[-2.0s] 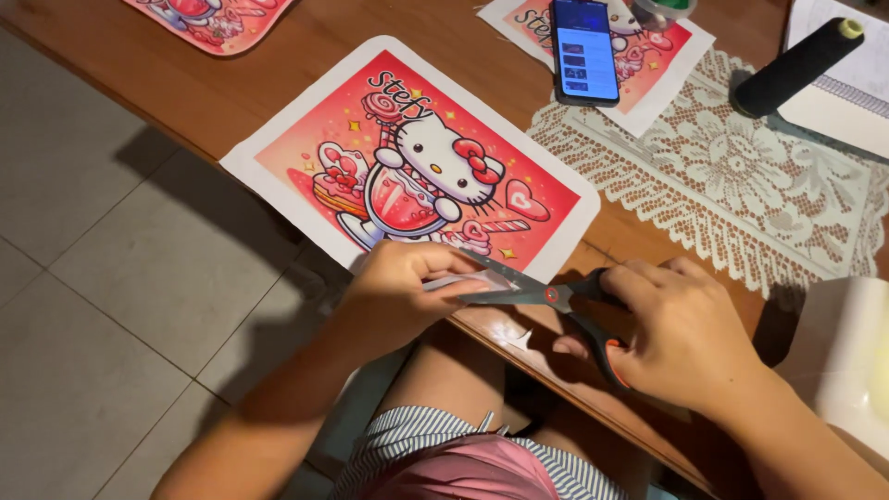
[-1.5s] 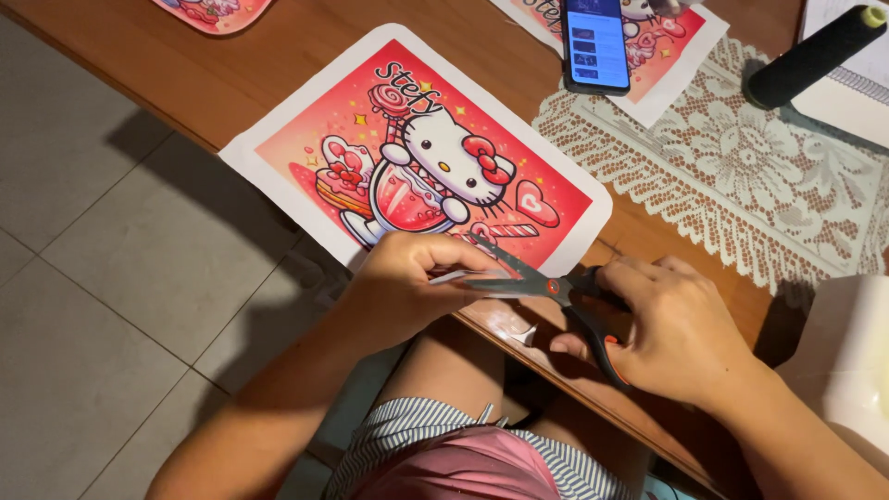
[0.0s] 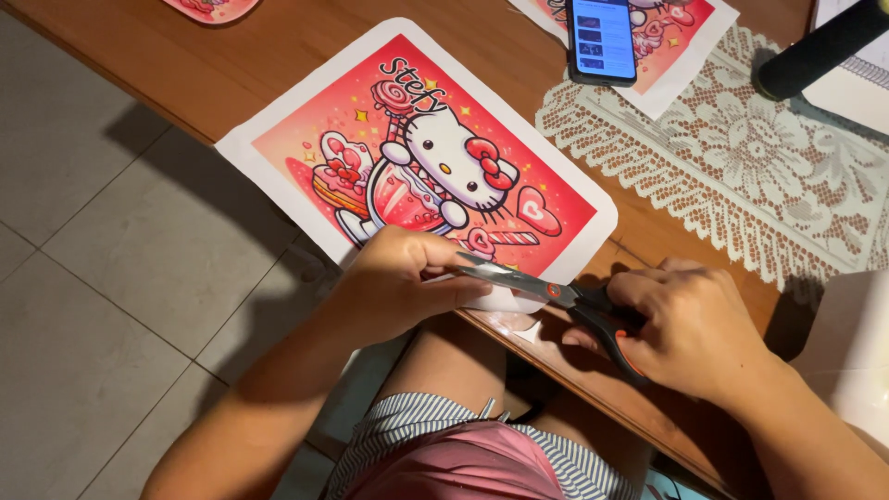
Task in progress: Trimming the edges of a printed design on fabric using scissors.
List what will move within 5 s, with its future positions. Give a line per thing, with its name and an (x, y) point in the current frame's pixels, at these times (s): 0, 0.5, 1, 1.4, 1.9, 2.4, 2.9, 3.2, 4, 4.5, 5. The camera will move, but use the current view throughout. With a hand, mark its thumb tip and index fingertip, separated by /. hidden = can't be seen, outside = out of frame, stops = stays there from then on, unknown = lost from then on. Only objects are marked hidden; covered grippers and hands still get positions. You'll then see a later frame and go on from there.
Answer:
Hello Kitty printed fabric panel: (421, 169) (425, 177) (430, 185) (434, 190) (435, 194) (437, 193) (427, 188) (380, 137) (420, 135) (420, 148) (426, 168)
black-handled scissors: (553, 293) (552, 295) (552, 295) (549, 300) (542, 304) (560, 310) (564, 382) (556, 379) (563, 363) (549, 281) (518, 284)
left hand: (487, 288)/(488, 289) (495, 295)/(480, 296) (491, 294)/(474, 294) (489, 302)/(481, 303) (492, 308)/(480, 308) (496, 302)/(481, 304) (454, 297)/(480, 238) (511, 172)/(444, 114) (383, 283)/(414, 255) (429, 268)/(446, 259) (452, 291)/(465, 286)
right hand: (604, 333)/(632, 318) (569, 349)/(624, 323) (595, 340)/(627, 318) (598, 348)/(623, 320) (580, 353)/(615, 317) (618, 332)/(637, 316) (636, 378)/(637, 341) (622, 370)/(637, 344) (636, 366)/(641, 333) (584, 332)/(603, 294) (535, 341)/(565, 298)

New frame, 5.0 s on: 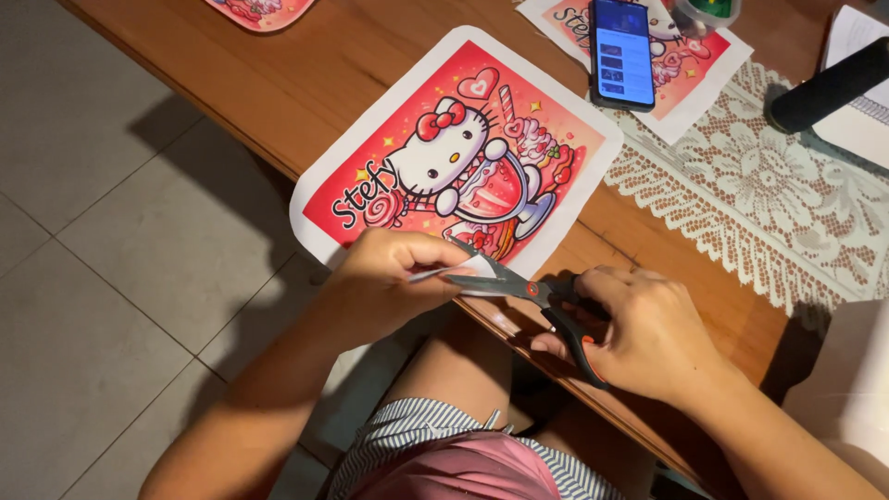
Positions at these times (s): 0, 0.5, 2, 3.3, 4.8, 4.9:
Hello Kitty printed fabric panel: (457, 169) (459, 172) (460, 198) (459, 204) (466, 213) (466, 212)
black-handled scissors: (532, 290) (529, 293) (532, 303) stops
left hand: (473, 286)/(486, 283) (474, 282)/(482, 287) (473, 307)/(477, 292) (488, 318)/(453, 311) (500, 311)/(494, 307) (494, 316)/(470, 309)
right hand: (546, 346)/(578, 306) (541, 350)/(577, 313) (547, 354)/(587, 327) (546, 363)/(601, 332) (580, 346)/(610, 327) (559, 354)/(606, 331)

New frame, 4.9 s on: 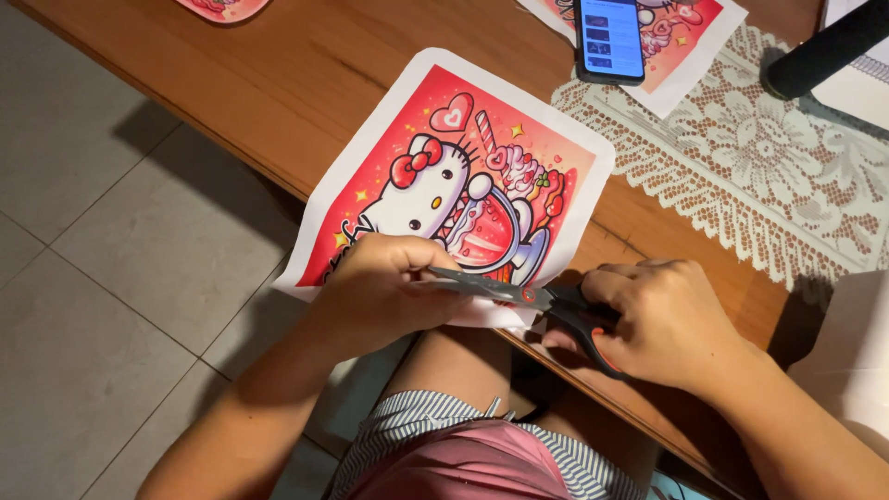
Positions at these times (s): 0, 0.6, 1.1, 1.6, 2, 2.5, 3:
Hello Kitty printed fabric panel: (447, 206) (449, 206) (455, 208) (457, 211) (441, 161) (454, 178) (595, 269)
black-handled scissors: (528, 294) (532, 290) (545, 310) (543, 273) (472, 146) (501, 174) (550, 362)
left hand: (483, 313)/(458, 305) (476, 303)/(467, 300) (483, 309)/(472, 304) (472, 345)/(487, 330) (444, 303)/(448, 286) (496, 364)/(489, 361) (476, 315)/(527, 241)
right hand: (554, 341)/(601, 314) (583, 325)/(611, 311) (615, 343)/(622, 302) (604, 309)/(606, 245) (512, 210)/(529, 170) (515, 224)/(563, 192) (583, 420)/(623, 392)

